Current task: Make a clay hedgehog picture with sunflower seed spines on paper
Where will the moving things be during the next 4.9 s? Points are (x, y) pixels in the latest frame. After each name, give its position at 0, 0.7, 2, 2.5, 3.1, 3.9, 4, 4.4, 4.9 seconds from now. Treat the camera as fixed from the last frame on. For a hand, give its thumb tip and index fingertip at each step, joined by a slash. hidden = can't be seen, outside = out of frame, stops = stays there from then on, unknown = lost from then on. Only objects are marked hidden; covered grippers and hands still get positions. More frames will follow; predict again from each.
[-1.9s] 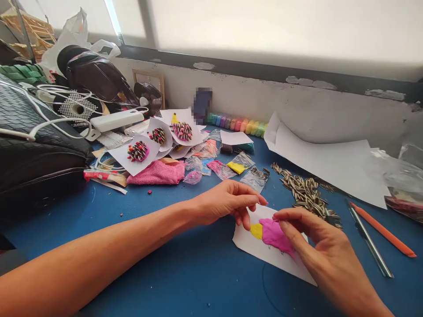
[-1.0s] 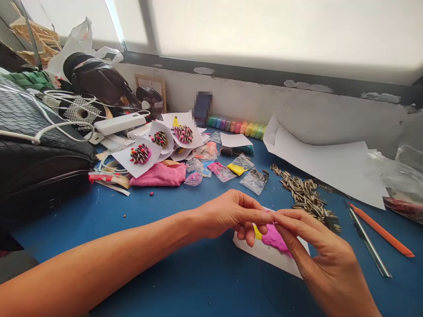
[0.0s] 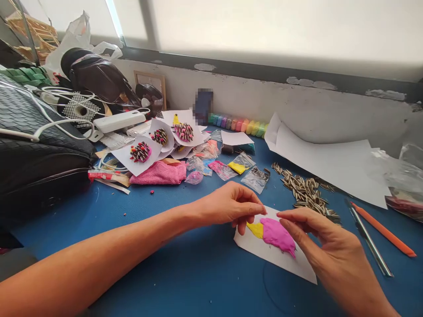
small bit of pink clay: (279, 217) (261, 220) stops
left hand: (269, 211)/(265, 220) (251, 213)/(256, 220) (251, 214)/(255, 220) (251, 214)/(255, 219) (250, 214)/(254, 220) (249, 206)/(253, 214) stops
right hand: (282, 222)/(277, 219) (262, 217)/(262, 224) (277, 227)/(261, 221) (275, 226)/(261, 222) (276, 226)/(260, 221) (282, 221)/(262, 212) (282, 220)/(261, 213) (283, 219)/(263, 217) (281, 220)/(263, 218)

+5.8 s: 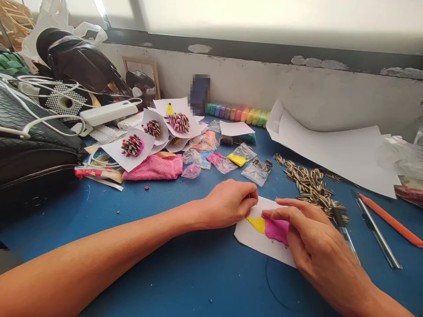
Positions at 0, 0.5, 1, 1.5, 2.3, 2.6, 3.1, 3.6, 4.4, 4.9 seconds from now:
left hand: (250, 202)/(253, 210) (249, 202)/(253, 210) (249, 203)/(254, 211) (270, 204)/(268, 211) (312, 221)/(299, 226) (321, 234)/(313, 240) (313, 238)/(319, 257) (283, 237)/(282, 248) (270, 261)/(279, 208) (270, 262)/(277, 209)
right hand: (288, 221)/(269, 215) (294, 224)/(273, 215) (297, 229)/(275, 217) (319, 229)/(296, 215) (324, 231)/(325, 260) (312, 238)/(309, 257) (306, 242)/(303, 239) (310, 231)/(306, 232) (297, 230)/(296, 238) (312, 241)/(294, 237)

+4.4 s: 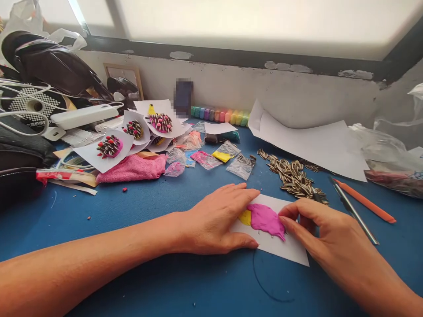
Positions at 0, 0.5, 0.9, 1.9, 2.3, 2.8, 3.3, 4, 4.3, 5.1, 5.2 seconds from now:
right hand: (281, 216)/(281, 225) (295, 225)/(279, 225) (309, 238)/(287, 236) (277, 227)/(302, 238) (279, 229)/(303, 231) (283, 224)/(305, 229) (290, 208)/(297, 206) (291, 233)/(291, 241) (274, 225)/(284, 236) (277, 233)/(284, 232) (275, 231)/(282, 229)

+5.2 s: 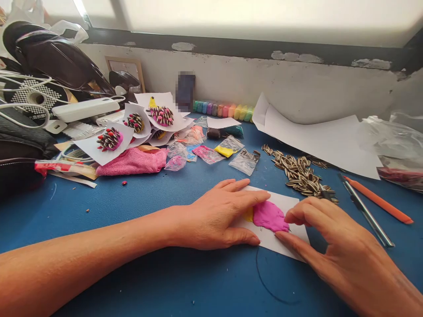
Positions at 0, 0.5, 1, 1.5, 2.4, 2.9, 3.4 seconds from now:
right hand: (281, 229)/(289, 228) (279, 228)/(286, 233) (277, 225)/(285, 232) (284, 233)/(271, 230) (310, 254)/(271, 222) (296, 248)/(281, 231) (282, 247)/(257, 225)

